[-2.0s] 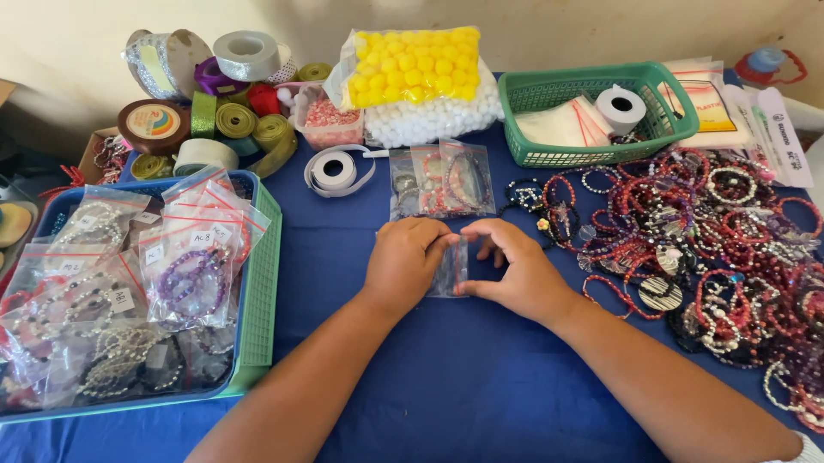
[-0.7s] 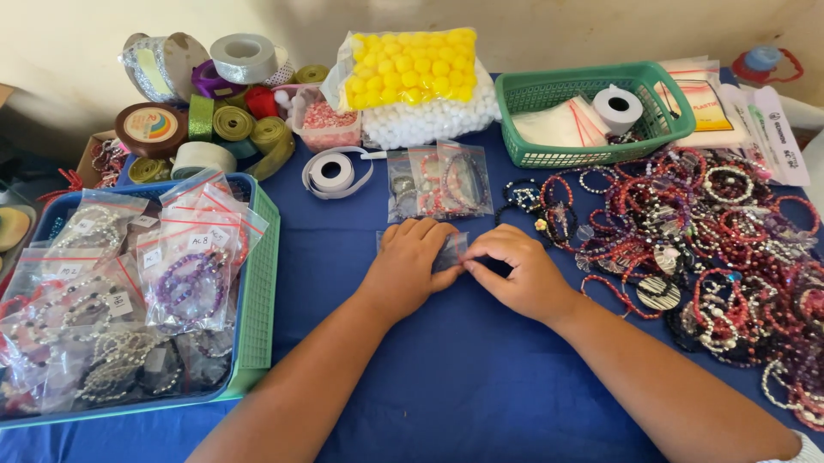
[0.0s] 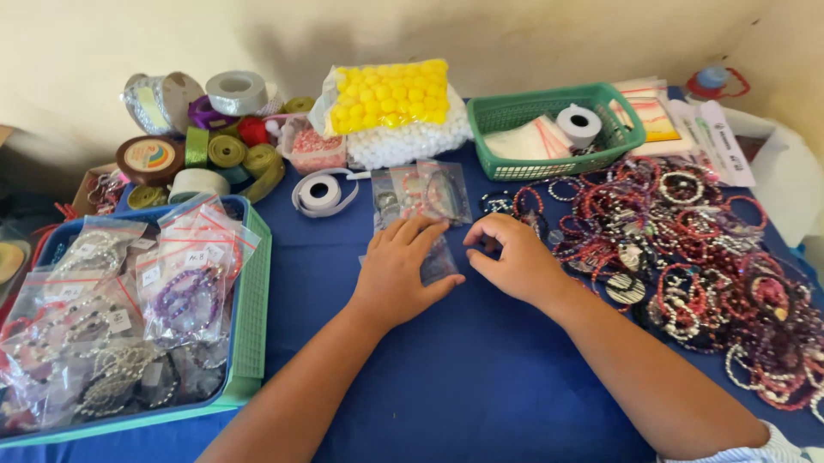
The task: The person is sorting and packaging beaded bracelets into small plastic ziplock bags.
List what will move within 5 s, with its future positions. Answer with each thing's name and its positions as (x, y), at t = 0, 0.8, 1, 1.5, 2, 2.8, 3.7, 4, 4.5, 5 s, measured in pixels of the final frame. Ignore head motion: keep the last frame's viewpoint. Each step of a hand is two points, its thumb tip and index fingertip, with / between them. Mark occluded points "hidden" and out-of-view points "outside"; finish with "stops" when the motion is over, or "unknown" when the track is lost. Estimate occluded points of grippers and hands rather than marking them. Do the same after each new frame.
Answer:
black beaded bracelet: (497, 236) (497, 236) (497, 236) (497, 236) (497, 233) (473, 239) (438, 275) (439, 266) (446, 262) (459, 284)
dark beaded bracelet with flower charm: (532, 225) (532, 225) (528, 234) (536, 208) hidden hidden (536, 198) stops
left hand: (459, 282)/(444, 225) (492, 232)/(490, 221) (490, 227)/(493, 215) (489, 212)/(497, 209) (491, 210)/(503, 200) (452, 228)/(466, 215) (423, 278)/(420, 258) (416, 262)/(416, 253) (425, 275)/(421, 263) (438, 283)/(427, 245)
right hand: (469, 257)/(472, 245) (533, 225)/(532, 212) (524, 225)/(525, 216) (549, 204)/(548, 190) (517, 229)/(521, 211) (493, 233)/(491, 226) (463, 265)/(461, 258) (467, 258)/(459, 251) (476, 252)/(470, 244) (487, 260)/(481, 260)

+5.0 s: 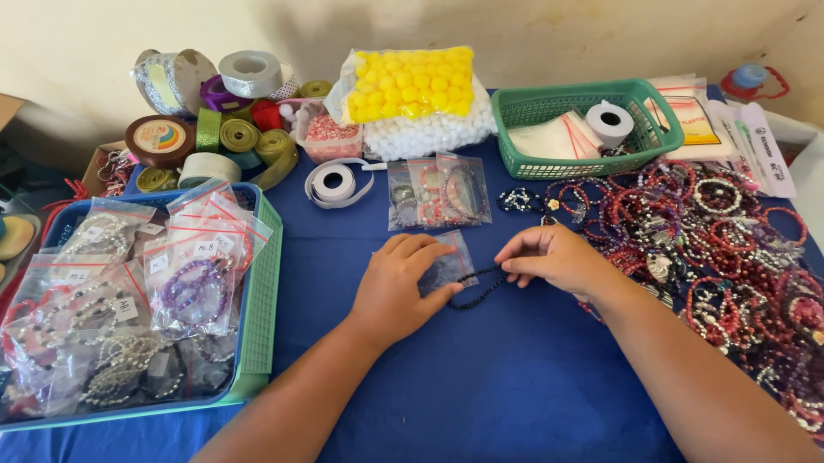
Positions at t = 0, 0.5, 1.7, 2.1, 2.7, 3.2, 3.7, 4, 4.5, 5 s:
small clear ziplock bag: (435, 261) (435, 261) (435, 261) (435, 261) (435, 261) (435, 261) (435, 261) (435, 261) (451, 270) (443, 275)
black beaded bracelet: (475, 287) (496, 305) stops
left hand: (457, 289)/(448, 248) (464, 296)/(449, 244) (516, 203)/(514, 201) (522, 184)/(520, 179) (512, 177)/(518, 173) (510, 172)/(514, 168) (516, 198)/(512, 186) (517, 202)/(514, 192) (465, 300)/(449, 236) (471, 314)/(448, 239)
right hand: (507, 265)/(500, 264) (519, 278)/(515, 266) (534, 203)/(536, 198) (539, 183)/(538, 180) (539, 183)/(533, 179) (538, 190)/(535, 183) (543, 204)/(535, 194) (537, 208)/(535, 196) (486, 266)/(489, 259) (469, 264)/(476, 265)

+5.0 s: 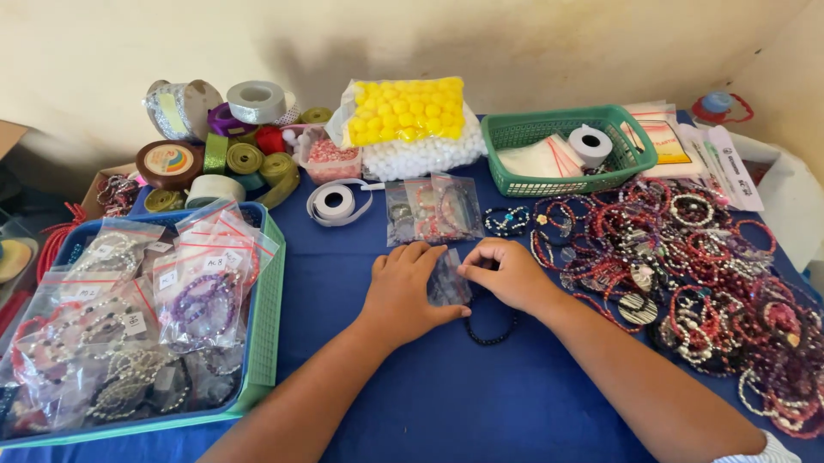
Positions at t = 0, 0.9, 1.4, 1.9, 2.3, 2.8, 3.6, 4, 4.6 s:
small clear ziplock bag: (438, 280) (435, 277) (436, 277) (439, 278) (441, 280) (451, 313) (455, 312) (452, 304) (459, 305)
black beaded bracelet: (491, 319) (491, 319) (481, 303) (490, 265) (463, 273) (462, 283) (462, 300) (455, 299) (458, 312)
left hand: (464, 317)/(442, 247) (461, 303)/(442, 246) (461, 302)/(443, 244) (463, 305)/(447, 245) (468, 305)/(447, 249) (484, 306)/(452, 240) (449, 266)/(454, 263) (441, 259)/(444, 259) (447, 267)/(441, 263)
right hand: (462, 271)/(468, 273) (518, 324)/(491, 293) (513, 304)/(506, 298) (519, 272)/(514, 261) (478, 276)/(471, 267) (473, 275)/(472, 250) (473, 261)/(472, 258) (469, 267)/(468, 263) (471, 263)/(468, 246)

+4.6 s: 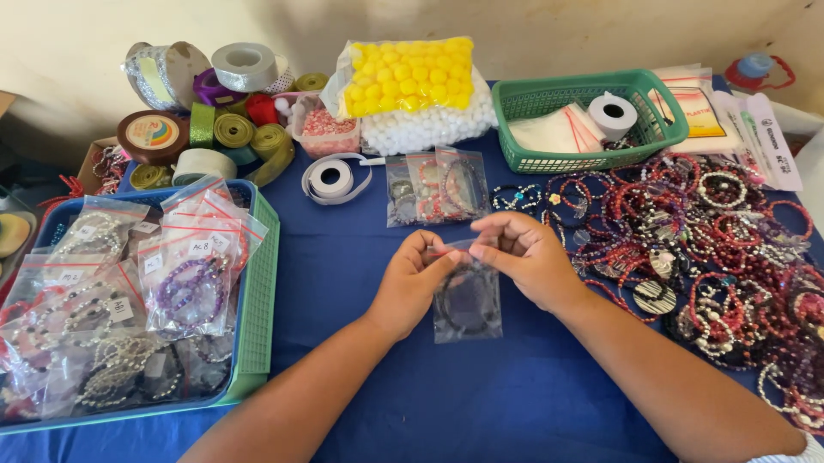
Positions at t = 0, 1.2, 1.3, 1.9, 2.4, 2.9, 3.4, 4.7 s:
small clear ziplock bag: (466, 293) (464, 293) (465, 289) (484, 297) (477, 292) (468, 296) (465, 292) (471, 298)
black beaded bracelet: (465, 301) (463, 305) (465, 302) (486, 310) (478, 305) (467, 310) (464, 305) (472, 310)
left hand: (454, 254)/(446, 249) (459, 258)/(462, 255) (450, 253)/(452, 251) (460, 260)/(461, 259) stops
right hand: (480, 251)/(477, 231) (487, 249)/(504, 227) (492, 246)/(503, 221) (477, 258)/(488, 217) (484, 254)/(497, 215) (479, 257)/(491, 219) (484, 251)/(498, 212) (478, 258)/(491, 225)

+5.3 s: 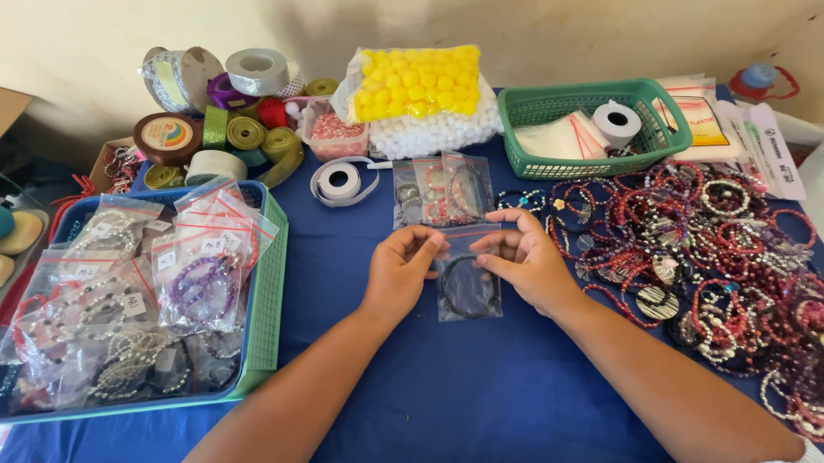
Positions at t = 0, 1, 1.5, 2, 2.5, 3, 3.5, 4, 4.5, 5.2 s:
small clear ziplock bag: (469, 274) (437, 201) (432, 202) (429, 206) (422, 195) stops
black beaded bracelet: (469, 286) (437, 209) (432, 208) (429, 211) (426, 206) stops
small clear ziplock bag: hidden hidden hidden hidden hidden hidden hidden hidden (564, 151) (550, 177)
left hand: (437, 238)/(441, 239) (423, 221)/(415, 193) (417, 223)/(411, 199) (424, 215)/(419, 203) (492, 172)/(495, 157) (549, 142)/(558, 135) (539, 149)/(541, 144) (542, 146)/(543, 140) (540, 142)/(550, 138) (522, 179)/(534, 179)
right hand: (483, 258)/(488, 219) (454, 201)/(457, 188) (446, 204)/(449, 192) (457, 203)/(460, 194) (542, 169)/(544, 164) (589, 145)/(594, 138) (581, 154)/(577, 137) (575, 155)/(582, 147) (582, 151)/(587, 140) (580, 189)/(578, 184)

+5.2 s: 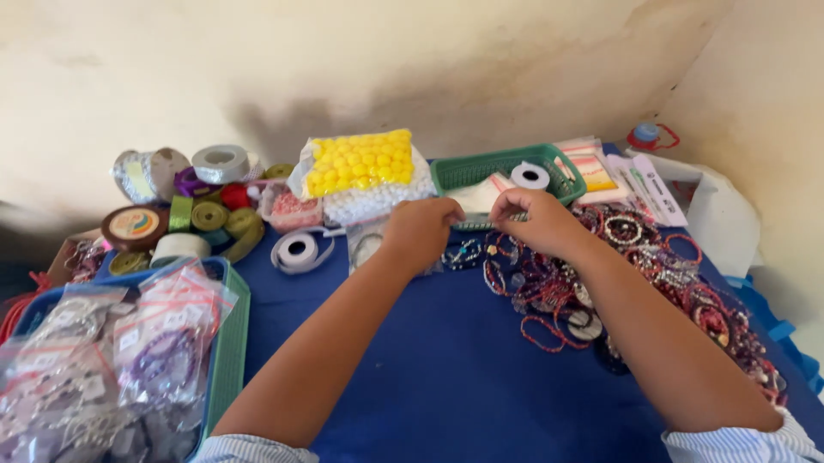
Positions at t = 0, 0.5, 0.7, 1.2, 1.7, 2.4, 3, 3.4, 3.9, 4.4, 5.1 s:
small clear ziplock bag: (471, 216) (407, 300) (399, 306) (394, 301) (391, 301) (389, 303) (396, 306) (402, 310) (401, 309) (403, 311) (387, 305)
left hand: (447, 219)/(458, 218) (377, 289)/(385, 275) (381, 298)/(381, 266) (414, 290)/(407, 287) (408, 288)/(406, 286) (409, 292)/(405, 289) (411, 291)/(408, 287) (400, 285)/(399, 271) (399, 286)/(401, 265) (410, 287)/(405, 282) (396, 278)/(392, 277)
right hand: (498, 224)/(496, 220) (438, 289)/(432, 274) (426, 294)/(426, 280) (418, 296)/(417, 285) (420, 292)/(414, 280) (419, 293)/(411, 284) (418, 288)/(413, 277) (418, 288)/(412, 278) (418, 289)/(413, 283) (415, 292)/(415, 288) (407, 326)/(409, 286)

